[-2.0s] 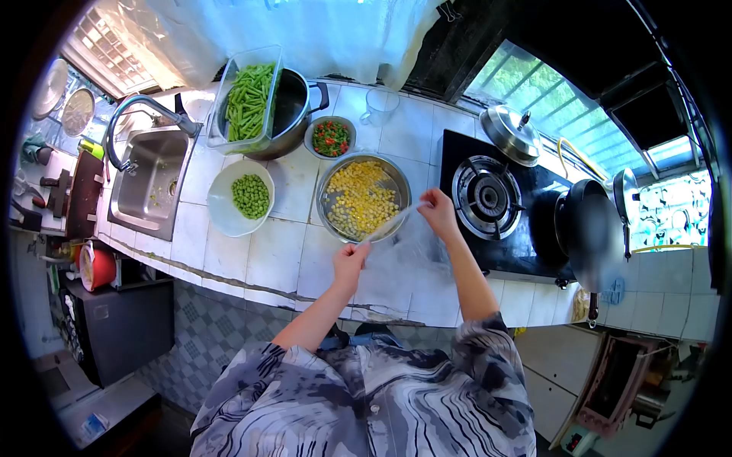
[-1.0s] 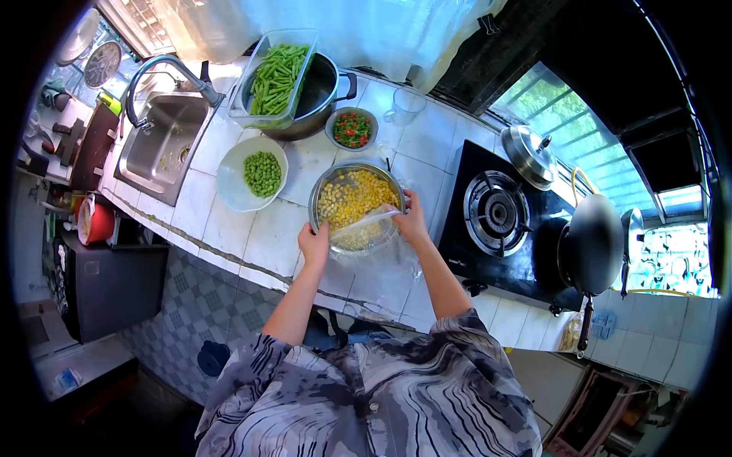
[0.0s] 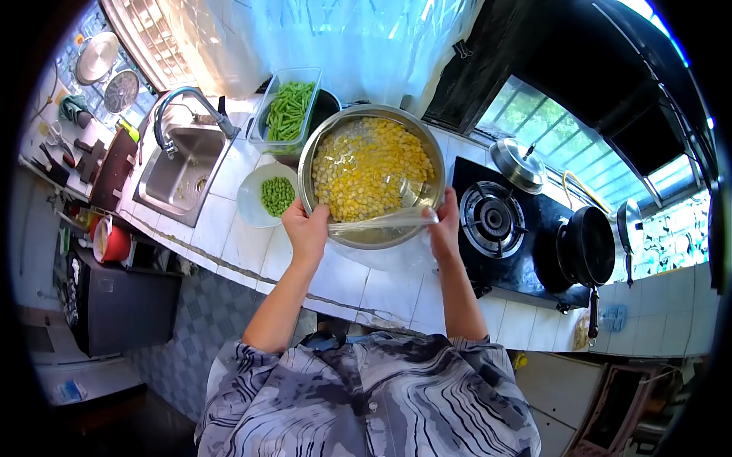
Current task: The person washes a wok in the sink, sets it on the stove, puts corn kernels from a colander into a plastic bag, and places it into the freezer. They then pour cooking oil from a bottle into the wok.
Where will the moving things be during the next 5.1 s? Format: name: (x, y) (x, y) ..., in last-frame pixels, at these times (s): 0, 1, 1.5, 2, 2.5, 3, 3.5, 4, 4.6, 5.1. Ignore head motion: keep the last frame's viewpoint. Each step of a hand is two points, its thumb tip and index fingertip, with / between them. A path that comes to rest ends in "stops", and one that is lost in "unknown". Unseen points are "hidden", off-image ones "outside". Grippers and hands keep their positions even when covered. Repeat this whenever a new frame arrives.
steel colander: (372, 176) (411, 21) outside (427, 13) (375, 112) (476, 153) (530, 152) (530, 81) (494, 49) (478, 33)
clear plastic bag: (381, 243) (361, 299) (344, 311) (343, 306) (344, 274) (369, 295) (408, 282) (387, 301) (371, 303) (361, 327)
left hand: (322, 204)/(325, 201) (211, 147)/(217, 164) (192, 135)/(182, 133) (186, 145)/(179, 140) (241, 134)/(231, 170) (345, 174)/(302, 206) (391, 181)/(331, 229) (330, 144)/(303, 179) (294, 133)/(289, 142) (243, 169)/(236, 144)
right hand: (423, 204)/(434, 184) (525, 237)/(620, 139) (494, 231)/(651, 180) (490, 209)/(638, 171) (443, 201)/(522, 120) (513, 196)/(567, 218) (477, 173)/(484, 162) (442, 152)/(419, 147) (433, 189)/(407, 216) (452, 270)/(420, 270)

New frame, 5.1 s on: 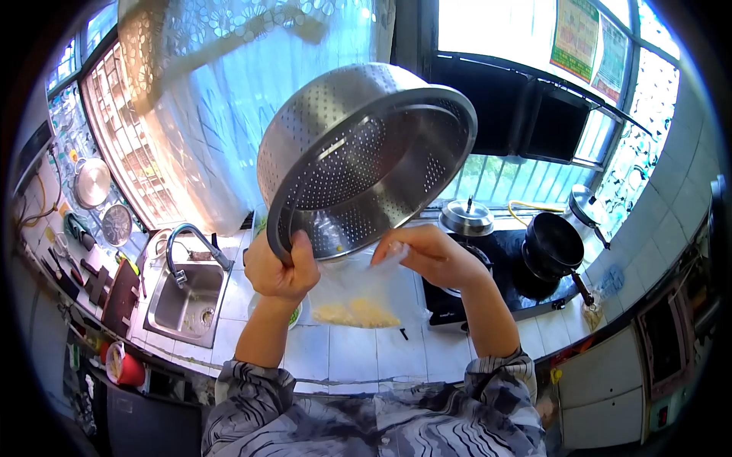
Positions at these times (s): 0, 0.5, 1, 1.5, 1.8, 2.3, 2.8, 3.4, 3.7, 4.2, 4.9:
steel colander: (364, 161) (367, 166) (373, 289) (359, 301) (363, 305) stops
clear plastic bag: (359, 295) (353, 315) (367, 344) (372, 353) (371, 362) (372, 359) (399, 361) (502, 451) outside outside outside
left hand: (297, 233)/(293, 224) (298, 236)/(301, 238) (342, 299)/(344, 308) (341, 317)/(344, 321) (350, 335)/(349, 340) (342, 355)/(336, 351) (380, 353)/(383, 349) (481, 452)/(503, 423) outside/(566, 456) outside outside
right hand: (390, 257)/(377, 263) (397, 281)/(386, 284) (364, 370)/(364, 369) (374, 373)/(371, 364) (392, 373)/(392, 369) (419, 363)/(416, 361) (396, 359)/(417, 319) (517, 456)/(532, 439) outside/(575, 438) outside (614, 442)/(623, 428)

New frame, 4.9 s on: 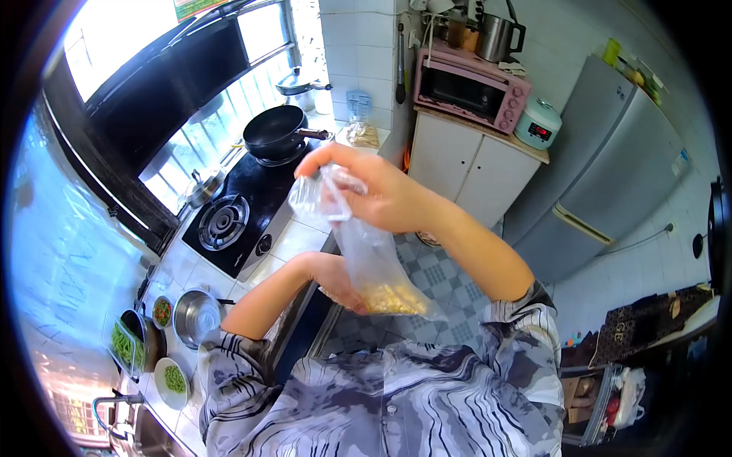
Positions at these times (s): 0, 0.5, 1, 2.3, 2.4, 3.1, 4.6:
clear plastic bag: (372, 258) (416, 263) (366, 324) (508, 217) (511, 216) (538, 207) (544, 246)
freezer door: (555, 248) (555, 248) (555, 248) (555, 248) (555, 248) (555, 248) (578, 291)
left hand: (364, 315)/(383, 294) (378, 314)/(414, 282) (363, 316)/(365, 320) (517, 196)/(521, 206) (520, 193)/(525, 203) (555, 194)/(553, 198) (562, 240)/(561, 244)
right hand: (326, 201)/(308, 183) (396, 169)/(381, 160) (381, 316)/(379, 309) (534, 203)/(531, 206) (535, 202)/(531, 206) (559, 191)/(554, 198) (582, 327)/(580, 329)

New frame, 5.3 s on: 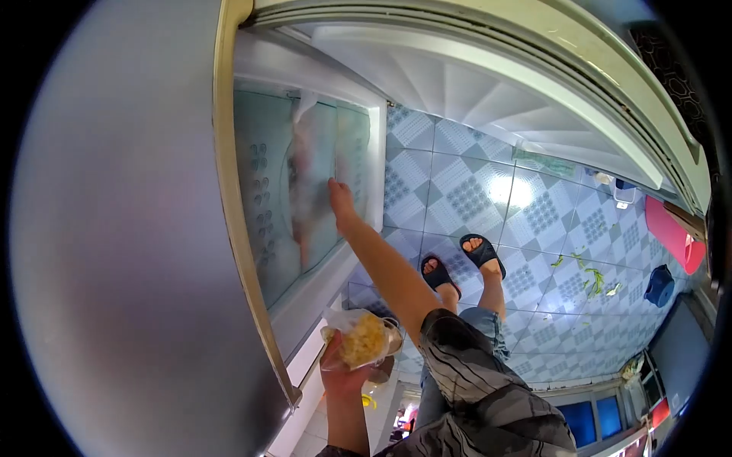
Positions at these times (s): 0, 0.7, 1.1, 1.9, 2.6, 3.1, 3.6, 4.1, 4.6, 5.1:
clear plastic bag: (359, 339) (338, 261) (343, 143) (308, 146) hidden hidden hidden hidden hidden hidden
freezer door: (503, 86) (503, 86) (503, 86) (503, 86) (503, 86) (479, 126) (379, 373) hidden hidden hidden
translucent freezer drawer: (311, 189) (351, 189) (364, 188) (330, 181) (239, 256) hidden hidden hidden hidden hidden
left hand: (334, 331)/(349, 317) (317, 264)/(313, 253) (361, 145)/(330, 130) (421, 346)/(413, 332) (465, 410)/(461, 393) outside outside outside/(504, 447) outside outside
right hand: (328, 178)/(330, 182) (411, 181)/(395, 186) (408, 183)/(395, 187) (355, 178)/(358, 179) (666, 243)/(685, 191) (650, 242)/(662, 209) (403, 455)/(405, 434) outside/(426, 455) outside/(379, 454) (372, 434)/(371, 428)

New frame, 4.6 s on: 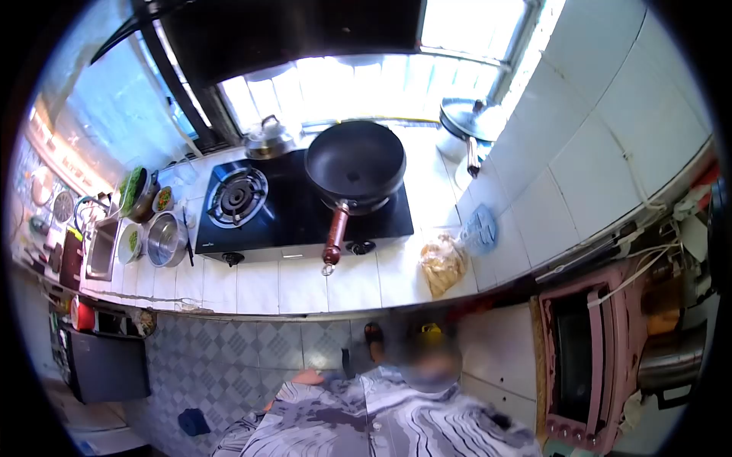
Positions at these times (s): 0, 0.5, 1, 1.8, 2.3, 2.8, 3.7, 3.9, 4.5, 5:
cooking oil bottle with yellow top: (430, 335) (430, 335) (430, 335) hidden hidden hidden (401, 267) (408, 243) (368, 204) (375, 209)
right hand: (415, 361)/(417, 361) (426, 353)/(427, 351) (430, 340)/(437, 332) unknown

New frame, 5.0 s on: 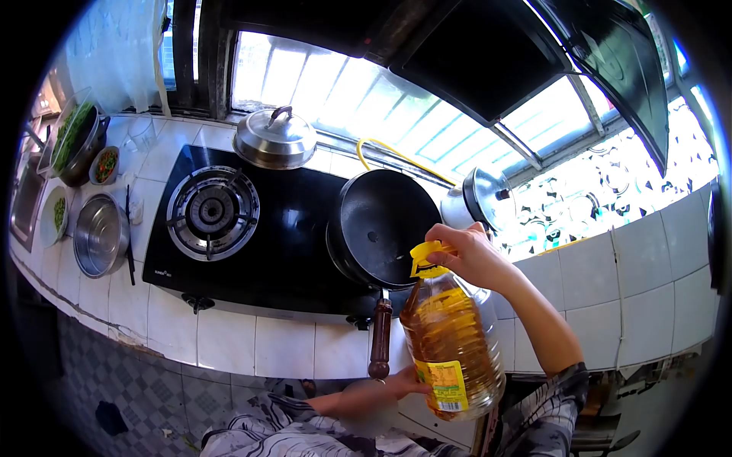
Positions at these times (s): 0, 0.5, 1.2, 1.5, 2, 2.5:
cooking oil bottle with yellow top: (450, 338) (450, 340) (449, 332) (464, 378) (413, 418) (377, 374)
right hand: (431, 255)/(434, 243) (430, 258)/(432, 245) (466, 264)/(471, 243) (517, 365)/(535, 343) (412, 430)/(422, 420) (371, 379)/(379, 375)

